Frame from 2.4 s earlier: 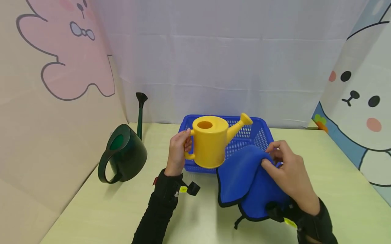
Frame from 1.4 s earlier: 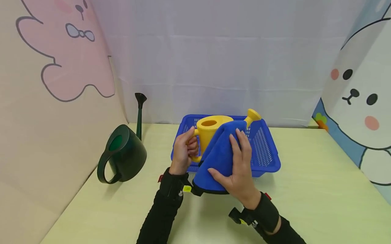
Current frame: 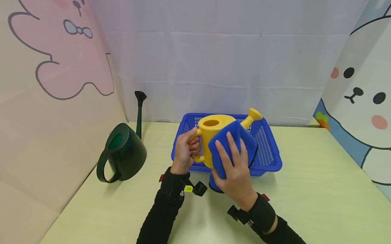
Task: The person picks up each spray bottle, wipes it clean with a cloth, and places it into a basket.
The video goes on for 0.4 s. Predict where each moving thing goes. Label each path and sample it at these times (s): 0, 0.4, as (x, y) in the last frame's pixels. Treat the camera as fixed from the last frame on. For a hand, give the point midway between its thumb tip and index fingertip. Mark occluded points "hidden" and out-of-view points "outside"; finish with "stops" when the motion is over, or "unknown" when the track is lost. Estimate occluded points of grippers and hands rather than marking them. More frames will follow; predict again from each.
yellow watering can: (213, 135) (219, 125)
right hand: (214, 157) (200, 165)

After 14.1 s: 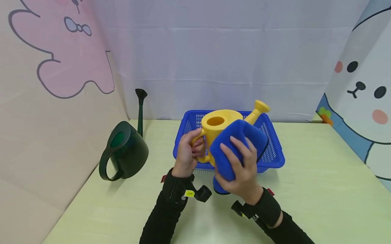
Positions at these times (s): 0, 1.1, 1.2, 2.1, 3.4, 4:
yellow watering can: (219, 126) (217, 134) (216, 131) (215, 126) (216, 122) (213, 132)
blue cloth with black trim: (236, 150) (237, 150) (236, 149) (233, 151) (227, 152) (236, 152)
left hand: (197, 137) (191, 135) (192, 136) (191, 136) (190, 135) (186, 135)
right hand: (219, 158) (234, 146) (228, 151) (220, 161) (203, 168) (236, 144)

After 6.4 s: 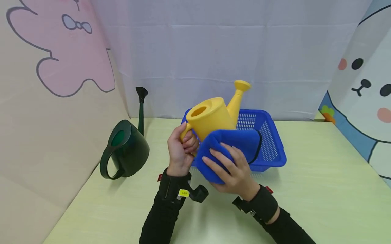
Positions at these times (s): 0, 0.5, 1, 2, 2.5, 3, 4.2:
yellow watering can: (212, 121) (212, 129) (210, 123) (212, 129) (211, 127) (216, 121) (221, 123)
blue cloth with black trim: (227, 151) (239, 155) (229, 151) (239, 155) (233, 153) stops
left hand: (183, 132) (181, 133) (181, 132) (182, 133) (184, 134) (189, 135) (195, 136)
right hand: (206, 168) (240, 147) (211, 168) (240, 148) (220, 162) (211, 168) (209, 169)

